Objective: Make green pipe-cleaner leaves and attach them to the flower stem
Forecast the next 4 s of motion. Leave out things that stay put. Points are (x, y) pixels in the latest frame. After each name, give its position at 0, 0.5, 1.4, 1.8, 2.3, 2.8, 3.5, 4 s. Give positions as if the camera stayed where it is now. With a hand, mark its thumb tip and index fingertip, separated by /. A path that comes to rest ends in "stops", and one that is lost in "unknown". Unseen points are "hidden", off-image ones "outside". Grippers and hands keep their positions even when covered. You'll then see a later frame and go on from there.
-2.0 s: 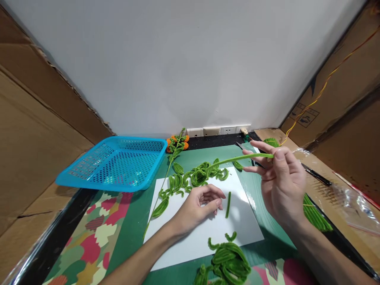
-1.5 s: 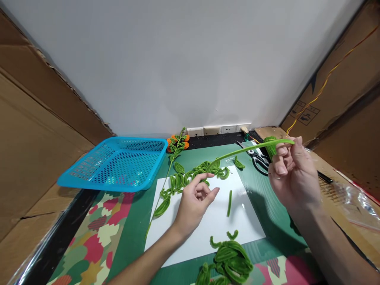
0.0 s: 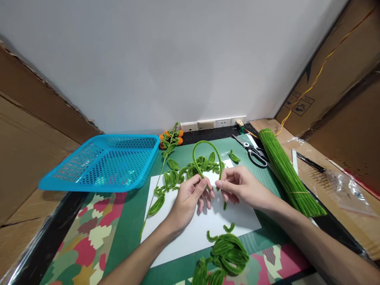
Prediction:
long green pipe cleaner: (204, 142) (218, 150) (222, 176) (252, 159) (222, 178) (217, 179) (211, 176) (207, 181)
left hand: (209, 179)/(212, 190) (217, 184)/(216, 198) (221, 196)/(221, 204) (219, 188)/(217, 197) (189, 169)/(188, 175) (200, 172)/(202, 176) (208, 183)/(213, 189) (207, 184)/(209, 192)
right hand: (213, 184)/(223, 193) (213, 189)/(224, 198) (226, 173)/(224, 167) (239, 156)/(232, 158) (228, 161)/(227, 160) (223, 169)/(224, 156) (217, 181)/(208, 166) (214, 184)/(214, 193)

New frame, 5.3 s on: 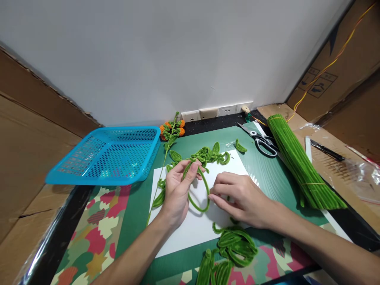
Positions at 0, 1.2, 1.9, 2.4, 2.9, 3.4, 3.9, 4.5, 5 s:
long green pipe cleaner: (202, 198) (206, 193) (207, 194) (204, 190) (205, 187) (206, 191) (220, 178) (212, 190) (212, 196)
left hand: (200, 163)/(198, 167) (211, 171)/(216, 189) (215, 178)/(217, 194) (215, 179)/(214, 196) (215, 179)/(208, 199) (216, 182)/(216, 201) (218, 181)/(208, 204) (210, 172)/(224, 189) (216, 178)/(213, 189)
right hand: (212, 196)/(216, 205) (225, 175)/(220, 178) (216, 186)/(216, 178) (215, 183)/(218, 179) (215, 181)/(217, 181) (215, 183)/(219, 184) (228, 165)/(235, 171) (230, 165)/(235, 169) (227, 169)/(232, 171)

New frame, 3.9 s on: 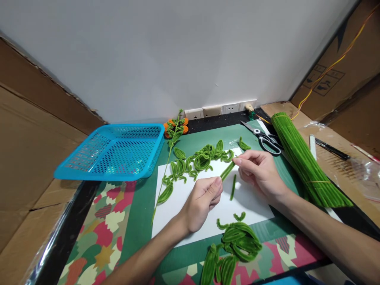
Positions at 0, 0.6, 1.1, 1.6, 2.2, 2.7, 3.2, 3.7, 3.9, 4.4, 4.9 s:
long green pipe cleaner: (224, 174) (217, 185) (217, 191) (215, 191) (220, 180) (223, 176) (217, 192) (219, 186) (224, 176) (226, 173) (227, 172)
left hand: (222, 177)/(213, 199) (214, 168)/(228, 185) (221, 173)/(217, 185) (224, 178)/(216, 188) (221, 172)/(216, 184) (218, 171)/(214, 184) (220, 171)/(221, 184) (221, 170)/(219, 179) (224, 174)/(217, 185) (218, 170)/(220, 182) (223, 171)/(219, 190)
right hand: (233, 161)/(240, 167) (235, 161)/(240, 165) (232, 164)/(237, 167) (230, 167)/(234, 169) (234, 158)/(240, 165) (238, 154)/(248, 163) (227, 166)/(232, 169) (230, 160)/(244, 170) (232, 158)/(244, 166) (240, 152)/(252, 161) (239, 153)/(248, 161)

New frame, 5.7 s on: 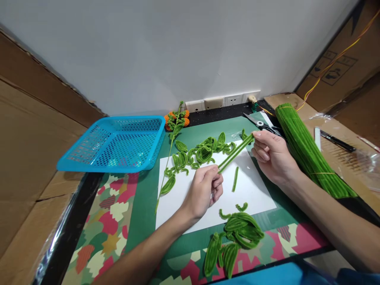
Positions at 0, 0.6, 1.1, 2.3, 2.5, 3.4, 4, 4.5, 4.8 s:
left hand: (220, 165)/(214, 183) (230, 176)/(222, 188) (232, 183)/(226, 187) (229, 178)/(222, 186) (227, 177)/(222, 186) (224, 176)/(218, 183) (224, 170)/(221, 178) (228, 172)/(228, 180) (229, 173)/(228, 179)

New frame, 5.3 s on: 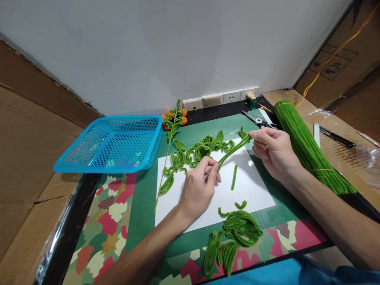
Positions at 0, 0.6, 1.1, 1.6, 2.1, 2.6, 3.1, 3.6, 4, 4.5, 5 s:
long green pipe cleaner: (233, 150) (235, 153) (232, 150) (230, 154) (233, 149) (230, 155) (224, 160) (211, 186) (208, 190) (209, 186) (210, 181)
left hand: (219, 166)/(218, 171) (219, 169)/(221, 176) (223, 164)/(219, 170) (227, 167)/(221, 173) (221, 164)/(216, 173) (225, 167)/(225, 161) (222, 163)/(223, 163) (223, 163)/(221, 170) (226, 168)/(218, 175) (223, 162)/(219, 169) (224, 163)/(218, 167)
right hand: (248, 134)/(260, 143) (248, 133)/(261, 142) (246, 135)/(257, 145) (246, 134)/(260, 145) (249, 131)/(259, 138) (240, 139)/(246, 143) (230, 148)/(236, 152) (223, 160)/(225, 160) (221, 164)/(224, 165) (223, 160)/(226, 161) (223, 158)/(226, 160)

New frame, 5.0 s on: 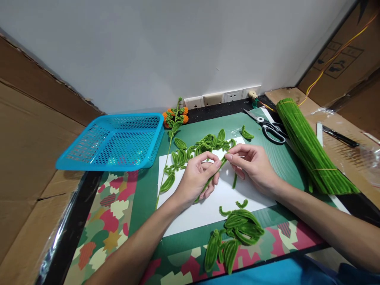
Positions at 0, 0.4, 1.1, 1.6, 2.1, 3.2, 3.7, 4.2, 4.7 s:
long green pipe cleaner: (211, 179) (220, 163) (216, 154) (225, 158) (224, 161) (220, 166) (224, 166) (223, 168) (220, 165)
left hand: (226, 162)/(220, 165) (226, 162)/(224, 168) (215, 154)/(216, 162) (218, 159)/(220, 171) (222, 163)/(222, 172) (224, 165)/(224, 173) (225, 165)/(226, 174) (226, 170)/(228, 179) (225, 169)/(224, 175)
right hand: (224, 157)/(227, 158) (230, 150)/(234, 153) (237, 142)/(242, 149) (224, 166)/(223, 157) (226, 163)/(226, 163) (233, 169)/(226, 172) (233, 166)/(230, 171) (226, 176)/(232, 173) (225, 174)/(223, 166)

